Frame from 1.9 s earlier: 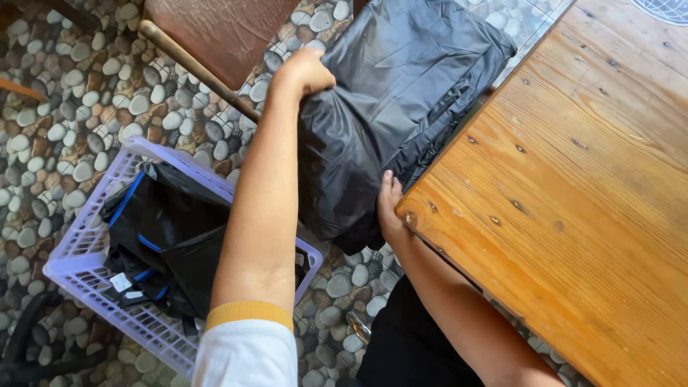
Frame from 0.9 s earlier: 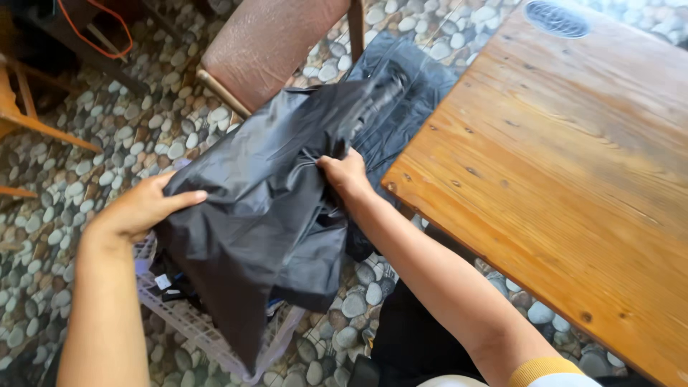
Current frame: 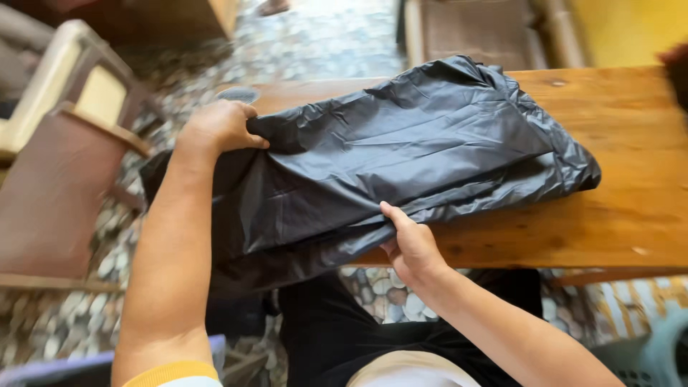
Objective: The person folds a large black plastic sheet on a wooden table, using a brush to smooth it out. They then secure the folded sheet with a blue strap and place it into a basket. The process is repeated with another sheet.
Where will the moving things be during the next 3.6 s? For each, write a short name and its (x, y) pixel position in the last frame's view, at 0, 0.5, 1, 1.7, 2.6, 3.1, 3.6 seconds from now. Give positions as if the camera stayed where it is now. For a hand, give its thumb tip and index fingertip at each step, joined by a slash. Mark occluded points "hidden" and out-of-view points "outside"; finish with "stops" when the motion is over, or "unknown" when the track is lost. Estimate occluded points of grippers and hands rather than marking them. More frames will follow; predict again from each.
large black plastic sheet: (371, 167) (480, 150) (481, 146) (480, 145) (490, 148) (478, 153) (476, 155)
brown feather duster: (679, 77) (679, 77) outside (453, 144) (451, 184) (607, 153) outside
left hand: (267, 148)/(258, 122) (437, 174)/(421, 127) (416, 200)/(400, 157) (306, 173)/(301, 169) (311, 177)/(292, 162) (311, 181)/(299, 172) (292, 144)/(259, 147)
right hand: (380, 203)/(386, 211) outside outside (439, 224)/(450, 198) (497, 284)/(489, 235) unknown

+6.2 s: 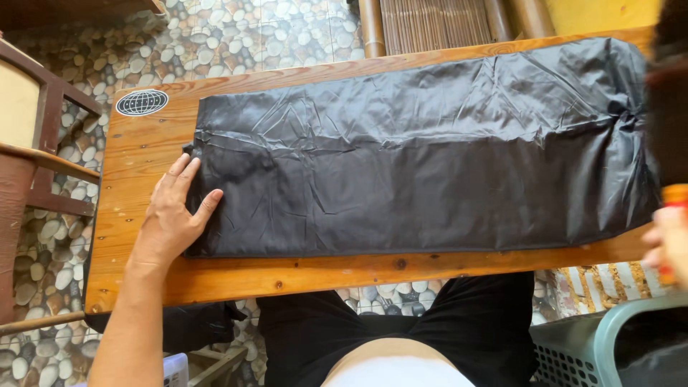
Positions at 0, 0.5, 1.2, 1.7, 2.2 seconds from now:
large black plastic sheet: (419, 156) (432, 155) (437, 154) (422, 161) (417, 163)
brown feather duster: (671, 124) (305, 196) (386, 186) (494, 172) outside
left hand: (218, 196)/(196, 162) (207, 191)/(197, 164) (242, 194)/(226, 158) (236, 192)/(226, 161) (227, 174)/(193, 149)
right hand: (640, 216)/(675, 191) (392, 285)/(383, 234) (450, 288)/(439, 241) (554, 287)/(551, 233) outside

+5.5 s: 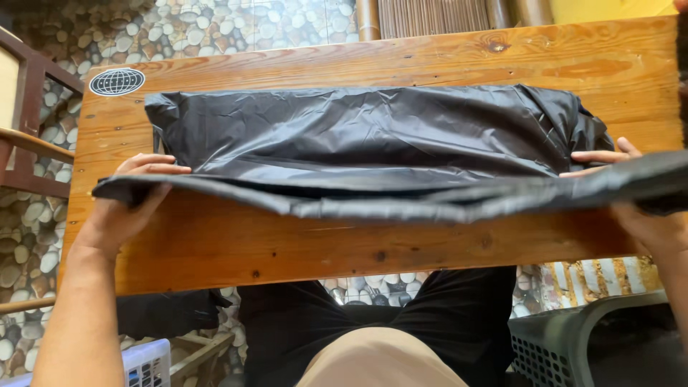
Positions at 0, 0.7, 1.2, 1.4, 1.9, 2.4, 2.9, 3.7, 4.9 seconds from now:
large black plastic sheet: (382, 156) (400, 129) (392, 129) (400, 129) (404, 125) (394, 127) (406, 135) (398, 134) (404, 136)
left hand: (168, 182)/(177, 169) (196, 128)/(174, 139) (327, 118)/(310, 74) (328, 105)/(318, 91) (330, 104)/(322, 89) (314, 93)/(310, 92) (310, 103)/(289, 98) (309, 101)/(287, 97) (214, 136)/(208, 106)
right hand: (614, 150)/(591, 152) (583, 139)/(602, 142) (587, 137)/(601, 143) (594, 139)/(617, 140) (568, 105)/(588, 89) (539, 120)/(556, 86) (531, 113)/(549, 79) (493, 110)/(509, 79) unknown

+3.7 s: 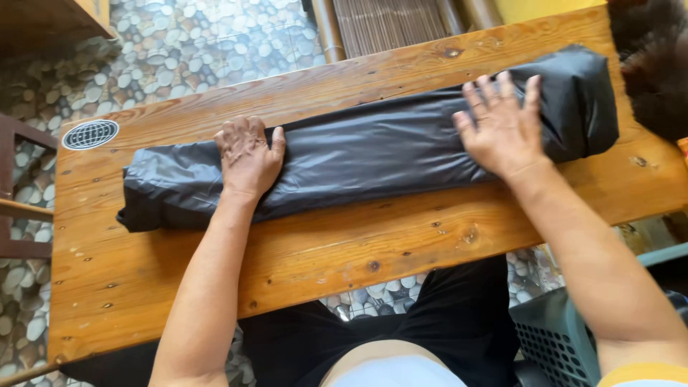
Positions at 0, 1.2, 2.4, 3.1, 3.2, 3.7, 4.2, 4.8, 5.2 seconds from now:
large black plastic sheet: (371, 151) (377, 152) (386, 148) (385, 149) (393, 162) (369, 177) (410, 151) (393, 154) (381, 156)
left hand: (281, 131)/(259, 130) (192, 179)/(182, 150) (258, 154)/(244, 132) (341, 220)/(337, 219) (379, 235)/(377, 233) (481, 238)/(481, 248) (215, 182)/(177, 150) (189, 176)/(145, 159) (185, 174)/(191, 179)

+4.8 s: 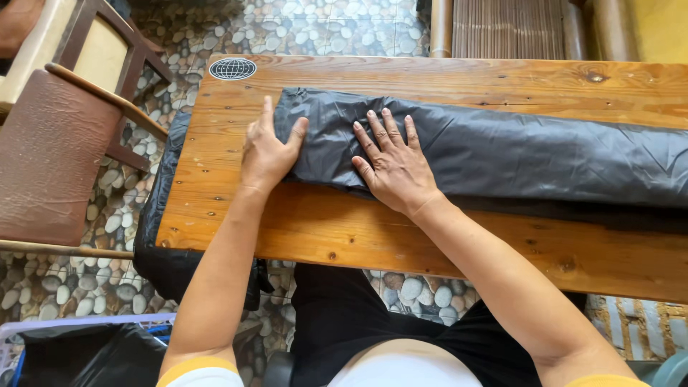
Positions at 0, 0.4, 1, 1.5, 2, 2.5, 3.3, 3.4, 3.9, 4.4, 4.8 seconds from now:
large black plastic sheet: (505, 156) (495, 153) (490, 151) (507, 150) (525, 151) (544, 151) (538, 153) (534, 153) (531, 161) (536, 169) (559, 181)
left hand: (307, 124)/(273, 101) (312, 119)/(306, 128) (308, 150)/(299, 146) (367, 155)/(324, 129) (373, 164)/(347, 115) (382, 181)/(401, 134) (383, 143)/(354, 125) (381, 143)/(350, 131) (365, 160)/(352, 162) (399, 158)/(373, 150) (407, 170)/(379, 123)
right hand: (350, 161)/(354, 127) (352, 163)/(353, 128) (358, 161)/(353, 129) (358, 166)/(354, 133) (372, 159)/(359, 131) (455, 99)/(417, 84) (411, 118)/(423, 93) (408, 120)/(421, 95) (406, 116)/(423, 93) (409, 120)/(424, 120) (437, 98)/(416, 117)

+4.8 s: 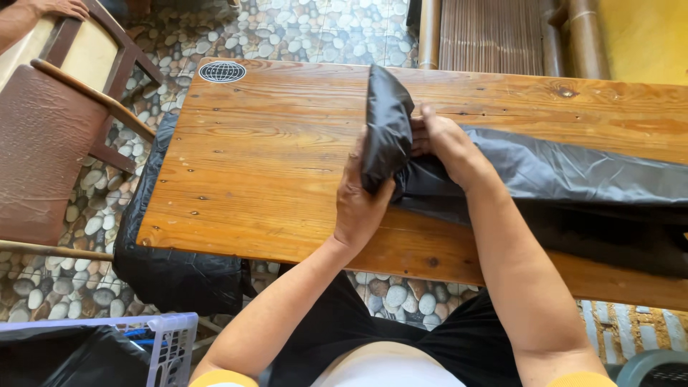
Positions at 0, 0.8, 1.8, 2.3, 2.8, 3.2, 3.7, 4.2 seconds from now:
large black plastic sheet: (532, 188) (549, 192) (561, 190) (553, 195) (546, 187) (527, 181) (533, 187) (512, 180)
left hand: (390, 174)/(364, 128) (400, 194)/(438, 163) (446, 216)/(432, 130) (448, 182)/(434, 122) (431, 175)/(431, 133) (434, 159)/(438, 120) (439, 162)/(440, 130) (436, 161)/(443, 118)
right hand: (420, 107)/(400, 124) (431, 108)/(441, 113) (465, 127)/(464, 119) (462, 114)/(479, 96) (440, 145)/(451, 117) (435, 142)/(444, 109) (416, 193)/(446, 143) (524, 183)/(549, 153)

